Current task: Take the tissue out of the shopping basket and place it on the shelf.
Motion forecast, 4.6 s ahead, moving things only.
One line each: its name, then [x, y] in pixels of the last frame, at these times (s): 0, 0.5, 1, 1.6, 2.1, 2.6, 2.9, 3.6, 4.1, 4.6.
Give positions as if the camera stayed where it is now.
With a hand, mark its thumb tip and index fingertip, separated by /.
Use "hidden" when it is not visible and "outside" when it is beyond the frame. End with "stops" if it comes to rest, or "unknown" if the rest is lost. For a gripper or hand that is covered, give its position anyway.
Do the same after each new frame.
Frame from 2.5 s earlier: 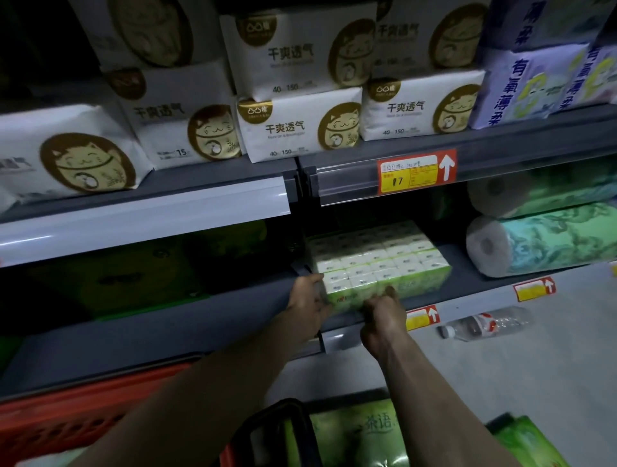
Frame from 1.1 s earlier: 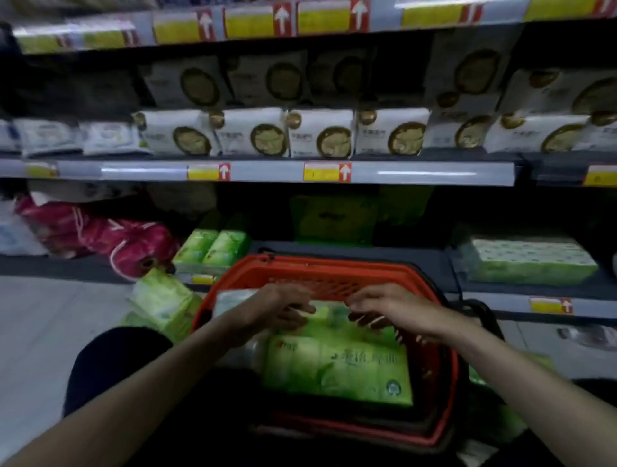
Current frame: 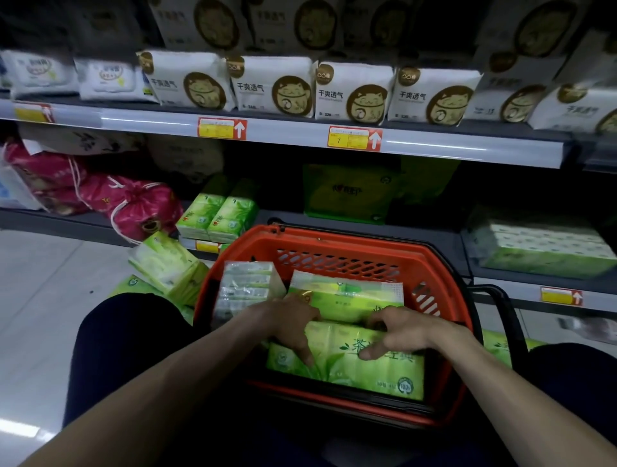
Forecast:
slim green pocket tissue pack: [345, 359] [342, 305] [298, 254] [213, 203] [199, 207] [193, 202] [195, 203] stops
left hand: [313, 365]/[317, 314] [333, 311]/[322, 300] [287, 250]/[292, 260] [211, 200]/[216, 210] [186, 204]/[189, 222] [180, 216]/[179, 216] [178, 223]/[176, 218] [168, 214]/[177, 212] [238, 216]/[242, 206] [316, 315]/[322, 289]
right hand: [359, 356]/[364, 318] [370, 289]/[392, 253] [308, 268]/[310, 271] [216, 214]/[224, 219] [198, 221]/[208, 222] [193, 210]/[206, 207] [200, 211]/[212, 209] [192, 213]/[190, 216] [267, 242]/[260, 251] [370, 300]/[369, 296]

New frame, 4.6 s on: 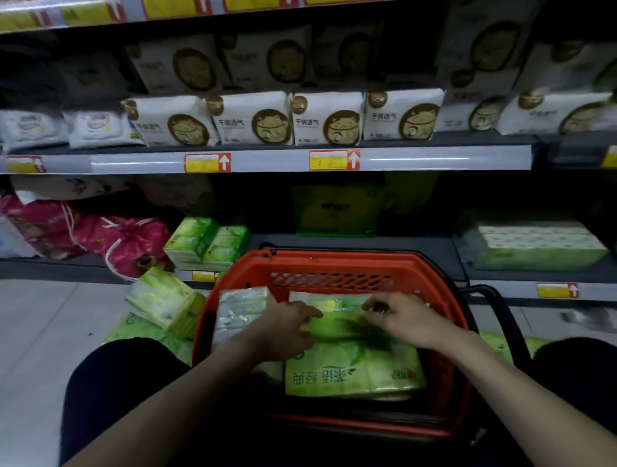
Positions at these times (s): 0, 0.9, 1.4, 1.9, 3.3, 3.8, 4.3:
wide green tissue pack with clear handle: [339, 316] [345, 317] [346, 317] [350, 317] [380, 234] [376, 225] [366, 228]
left hand: [314, 336]/[319, 309] [310, 303]/[311, 307] [308, 304]/[306, 306] [314, 306]/[308, 307] [312, 228]/[289, 189] [316, 225]/[285, 178] [309, 232]/[293, 203]
right hand: [366, 315]/[365, 312] [370, 322]/[398, 314] [366, 318]/[393, 314] [371, 310]/[378, 309] [437, 239]/[459, 220] [429, 233]/[457, 205] [429, 223]/[437, 217]

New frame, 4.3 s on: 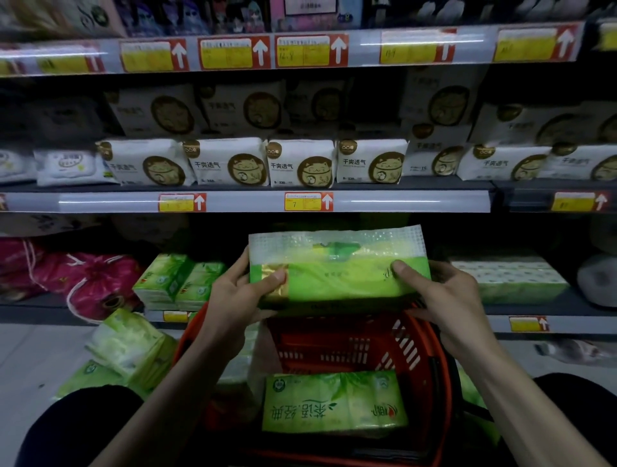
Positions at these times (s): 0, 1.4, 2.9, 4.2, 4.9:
wide green tissue pack with clear handle: [339, 270] [311, 256] stops
left hand: [281, 275]/[266, 246] [275, 258]/[273, 253] [266, 267]/[267, 265] [263, 342]/[228, 302] [302, 427]/[325, 355]
right hand: [398, 267]/[406, 259] [347, 263]/[355, 248] [330, 273]/[328, 274] [354, 349]/[350, 342] [388, 428]/[350, 356]

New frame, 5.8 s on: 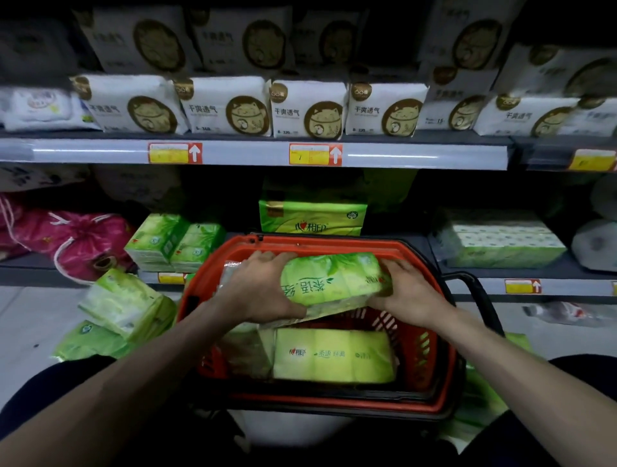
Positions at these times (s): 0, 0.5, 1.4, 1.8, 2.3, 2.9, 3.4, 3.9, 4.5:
slim green pocket tissue pack: [318, 284] [298, 283] [251, 267] [181, 229] [188, 227] [192, 229] [193, 236] stops
left hand: [308, 313]/[297, 250] [288, 306]/[275, 242] [234, 262]/[240, 264] [152, 213]/[164, 227] [137, 231]/[152, 228] [154, 234]/[152, 233] [166, 221]/[180, 222] [222, 220]/[230, 216] [322, 334]/[328, 314]
right hand: [365, 304]/[378, 262] [358, 266]/[359, 286] [256, 264]/[258, 263] [177, 239]/[184, 243] [194, 236]/[193, 231] [203, 241]/[197, 241] [199, 236]/[192, 237] [283, 285]/[279, 268] [349, 326]/[344, 310]

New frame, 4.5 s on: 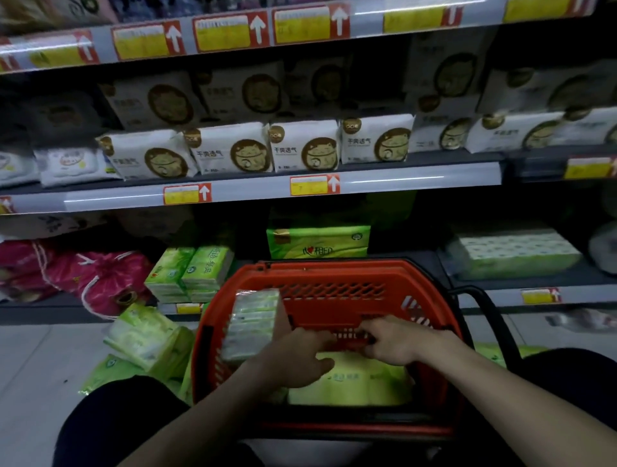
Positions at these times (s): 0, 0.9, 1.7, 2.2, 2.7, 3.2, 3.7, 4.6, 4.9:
bulky yellow-green tissue pack: [352, 380] [344, 379] [349, 348] [355, 313] [384, 285] [475, 277] [464, 248] [413, 233] [414, 230]
left hand: [332, 358]/[338, 337] [315, 403]/[334, 342] [332, 379]/[329, 305] [350, 341]/[330, 284] [358, 332]/[336, 259] [442, 303]/[434, 223] [416, 256]/[418, 193] [400, 229]/[384, 234] [400, 230]/[381, 245]
right hand: [360, 348]/[354, 332] [388, 403]/[362, 349] [376, 367]/[357, 287] [349, 301]/[349, 231] [418, 249]/[400, 266] [553, 279]/[521, 254] [505, 265]/[495, 248] [428, 223]/[428, 222] [459, 236]/[443, 245]

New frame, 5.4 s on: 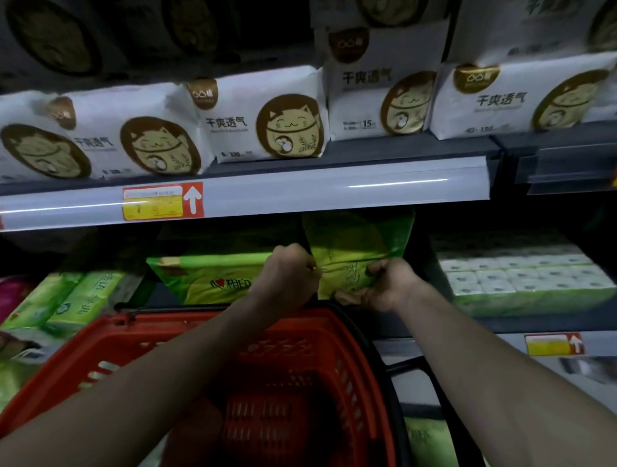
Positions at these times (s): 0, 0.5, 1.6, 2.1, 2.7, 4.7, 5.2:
bulky yellow-green tissue pack: [357, 250] [360, 244] [360, 237] [353, 235] [310, 271] hidden hidden
left hand: [319, 267]/[309, 276] [347, 287]/[328, 285] [339, 272]/[334, 257] [342, 257]/[332, 266] [124, 388]/[149, 372] unknown
right hand: [368, 278]/[356, 273] [365, 257]/[366, 265] [371, 248]/[364, 260] [364, 256]/[353, 264] [176, 353]/[189, 370] outside outside

